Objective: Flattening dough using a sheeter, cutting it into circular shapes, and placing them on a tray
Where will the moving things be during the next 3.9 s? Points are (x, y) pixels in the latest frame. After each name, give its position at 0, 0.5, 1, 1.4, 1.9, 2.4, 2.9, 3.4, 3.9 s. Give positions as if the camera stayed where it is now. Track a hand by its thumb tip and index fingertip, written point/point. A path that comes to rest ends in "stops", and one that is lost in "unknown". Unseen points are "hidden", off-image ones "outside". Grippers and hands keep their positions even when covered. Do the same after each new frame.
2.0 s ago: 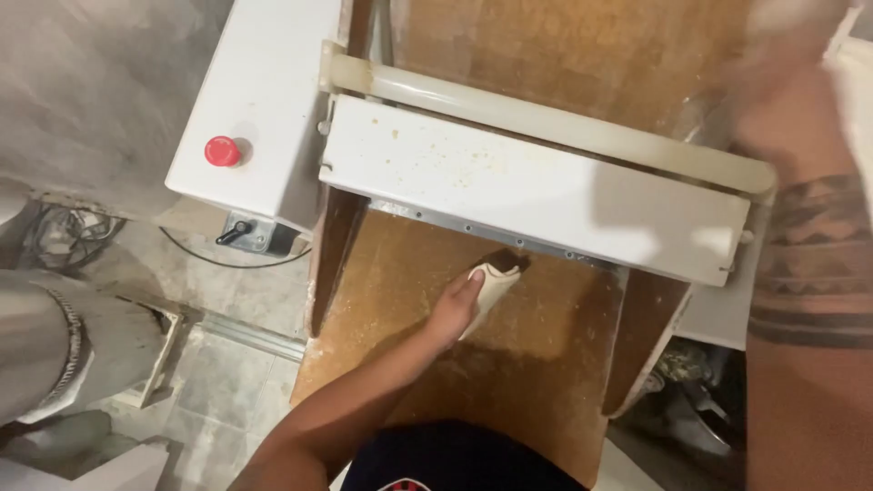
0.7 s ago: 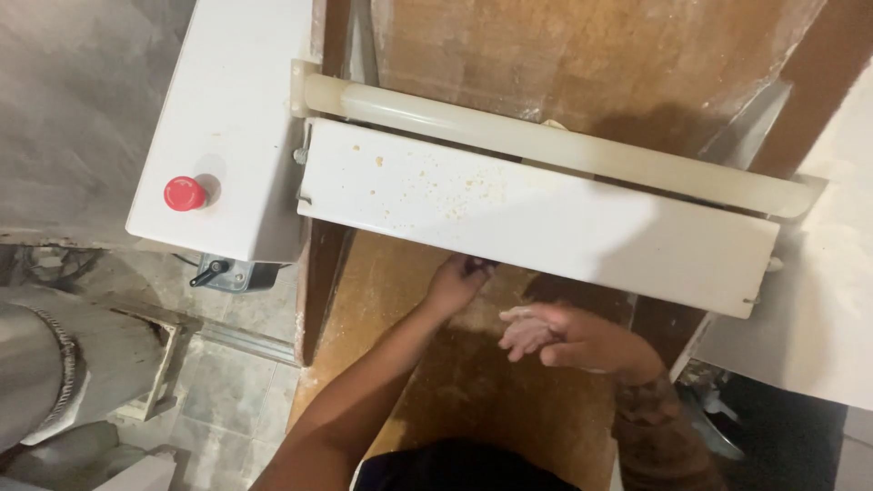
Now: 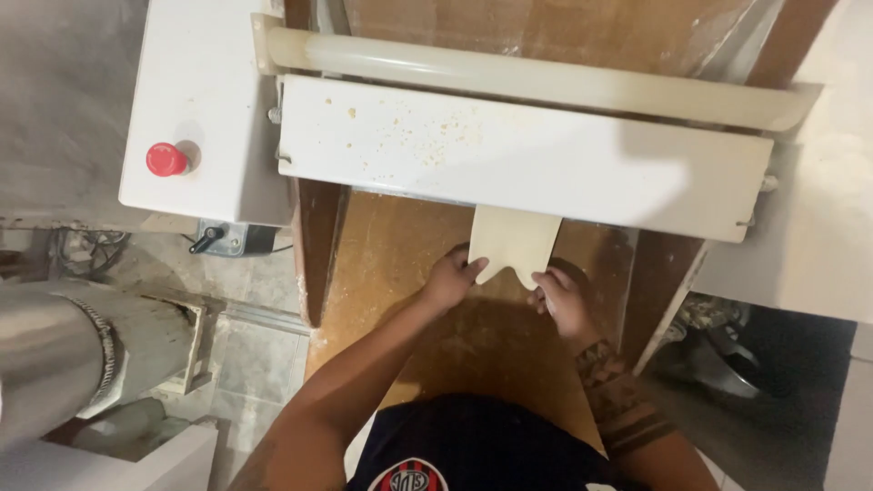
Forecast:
pale dough piece: (513, 243) (496, 264) (500, 257) (582, 179) outside (550, 53) (509, 226) (500, 294) outside
left hand: (491, 253)/(483, 252) (466, 266)/(472, 267) (467, 264)/(462, 237) (395, 251)/(383, 225) (436, 261)/(430, 233) (479, 216)/(464, 195) (501, 208)/(483, 200) (479, 322)/(473, 314) (498, 429)/(513, 456)
right hand: (533, 272)/(537, 280) (534, 283)/(519, 282) (504, 271)/(519, 281) (623, 138)/(627, 125) outside (520, 254)/(498, 240) (511, 223)/(515, 227) (505, 328)/(512, 317) outside

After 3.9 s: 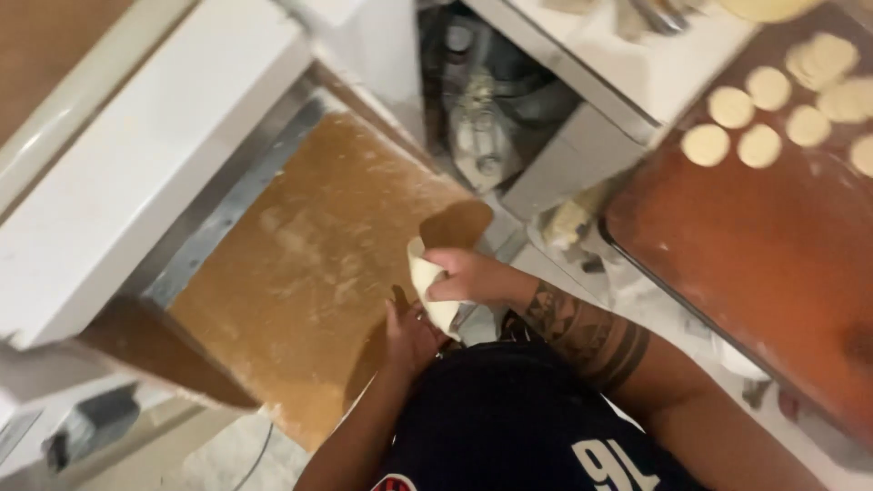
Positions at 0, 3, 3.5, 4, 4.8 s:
pale dough piece: (432, 289) (739, 274) stops
spiked wooden rolling pin: hidden hidden (742, 307) (750, 279) (745, 312)
left hand: (392, 287)/(437, 289) outside (667, 208)/(667, 220) (706, 196)/(678, 203) (700, 220)/(671, 228)
right hand: (428, 292)/(427, 280) outside (839, 348)/(839, 349) (864, 331)/(854, 341) (862, 350)/(846, 357)

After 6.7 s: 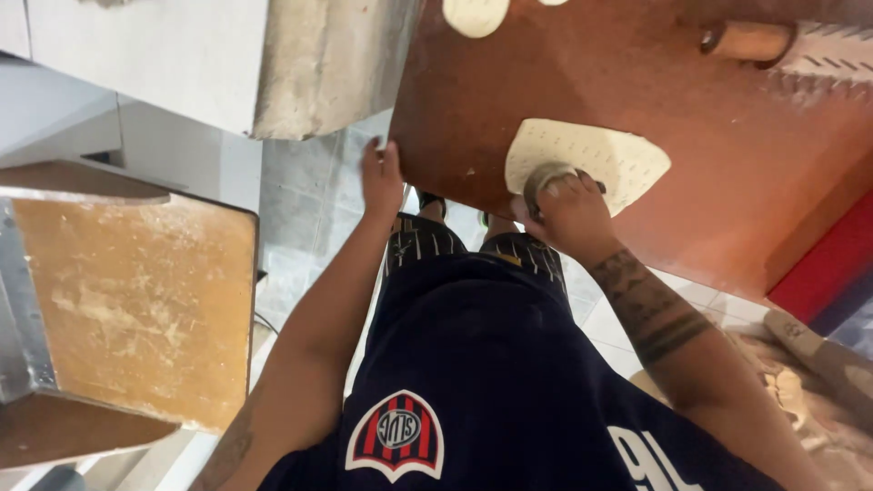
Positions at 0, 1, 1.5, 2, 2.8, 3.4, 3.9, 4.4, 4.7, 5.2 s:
round metal dough cutter: (552, 187) (527, 168) (588, 167) (583, 153) (685, 160) (624, 169) (699, 183) (749, 220) (757, 231) (757, 231)
dough disc: hidden hidden hidden hidden (555, 69) (555, 69) (555, 69) (555, 69) (559, 68) (536, 113)
small pointed dough scrap: hidden hidden hidden hidden (596, 74) (596, 74) (596, 74) (596, 74) (596, 74) (579, 102)
left hand: (393, 148)/(377, 139) (389, 111)/(390, 138) (391, 118)/(394, 139) (396, 124)/(397, 139) (393, 123)/(401, 131) (400, 116)/(397, 132) (401, 129)/(393, 133) (562, 134)/(559, 116) (563, 75)/(534, 46) (537, 115)/(524, 101)
right hand: (526, 210)/(552, 207) (492, 193)/(518, 195) (598, 145)/(597, 157) (551, 172)/(580, 180) (704, 131)/(692, 139) (599, 180)/(622, 191) (732, 153)/(714, 160) (731, 210)/(752, 216) (652, 171)/(667, 145) (644, 172)/(658, 155)

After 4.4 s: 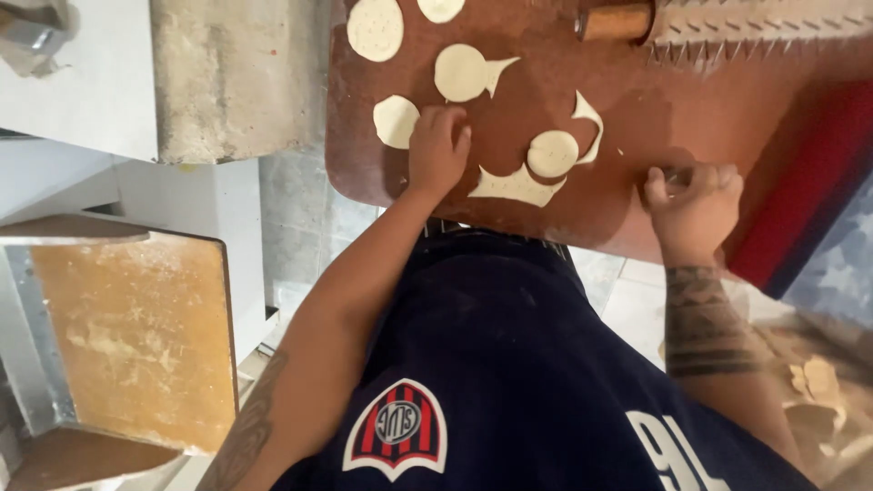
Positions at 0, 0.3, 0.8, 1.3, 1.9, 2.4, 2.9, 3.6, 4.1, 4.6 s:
pale dough piece: (516, 187) (516, 187) (516, 187) (516, 187) (516, 187) (516, 187) (522, 186) (539, 185) (465, 205) (189, 304)
dough disc: (461, 72) (464, 70) (449, 113) (442, 123) (499, 178) (560, 200) (469, 78) stops
dough disc: (552, 154) (552, 153) (554, 155) (506, 7) stops
small pointed dough scrap: (499, 71) (499, 71) (485, 96) (465, 103) (473, 109) (474, 79) hidden hidden hidden hidden
left hand: (462, 126)/(458, 111) (458, 74)/(430, 54) (438, 112)/(428, 103) (427, 131)/(419, 123) (455, 127)/(453, 97) (456, 100)/(458, 89) (484, 204)/(496, 166) (526, 179)/(519, 170) (477, 222)/(459, 198) (142, 336)/(158, 314)
right hand: (642, 174)/(665, 178) (562, 149)/(573, 123) (557, 151)/(568, 134) (506, 63)/(512, 72) (502, 164)/(503, 154) (568, 189)/(566, 180) (580, 124)/(601, 95) (576, 188)/(578, 171) (481, 153)/(432, 163) (174, 280)/(167, 307)

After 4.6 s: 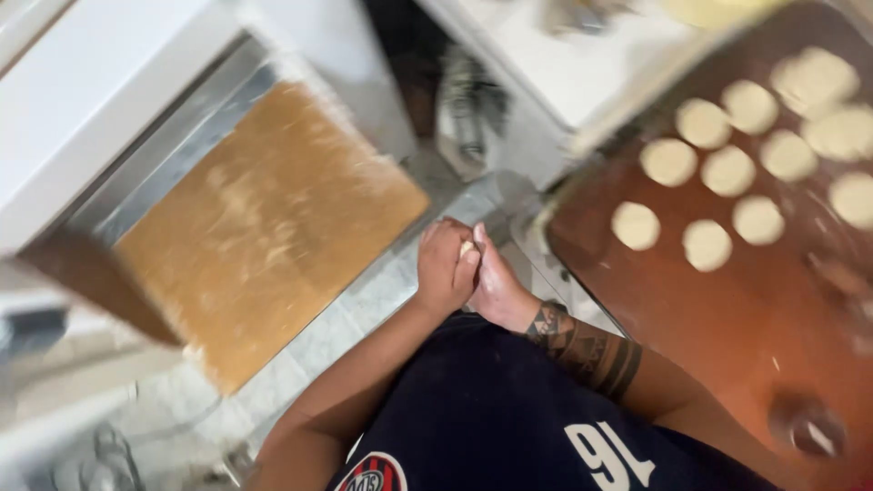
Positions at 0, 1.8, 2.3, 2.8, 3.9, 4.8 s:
pale dough piece: (468, 248) hidden hidden (244, 201) (13, 9) (195, 138)
left hand: (475, 248)/(476, 240) (164, 185)/(161, 181) (203, 154)/(210, 160) (213, 202)/(237, 204) (170, 174)/(183, 172) (163, 163)/(158, 152)
right hand: (480, 224)/(448, 238) (19, 51)/(42, 54) outside (265, 173)/(270, 180) outside (86, 79)/(95, 84)

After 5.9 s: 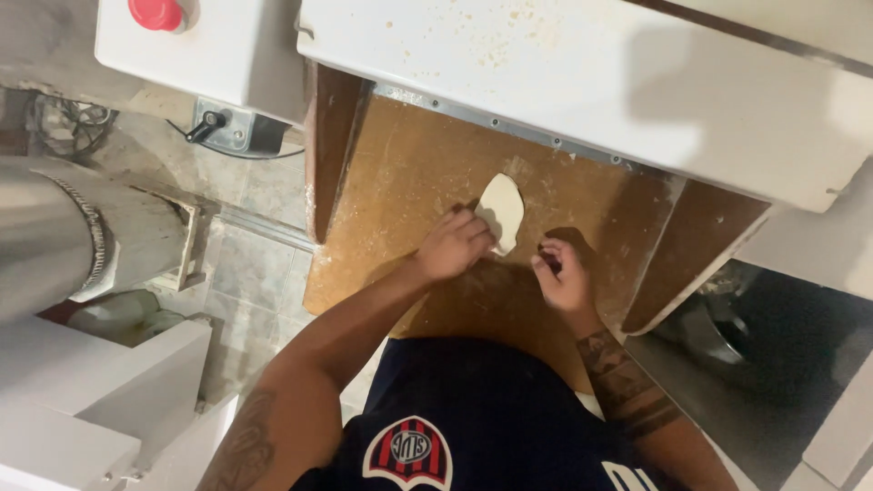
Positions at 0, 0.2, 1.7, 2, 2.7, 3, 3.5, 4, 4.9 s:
pale dough piece: (499, 213) (513, 209) hidden outside outside outside (609, 49) (550, 166) (522, 366)
left hand: (494, 241)/(491, 235) (530, 185)/(526, 181) (464, 219)/(468, 198) (475, 217)/(480, 195) (472, 221)/(476, 200) (485, 216)/(489, 198) (546, 147)/(549, 157) (543, 173)/(542, 168) (261, 176)/(199, 150)

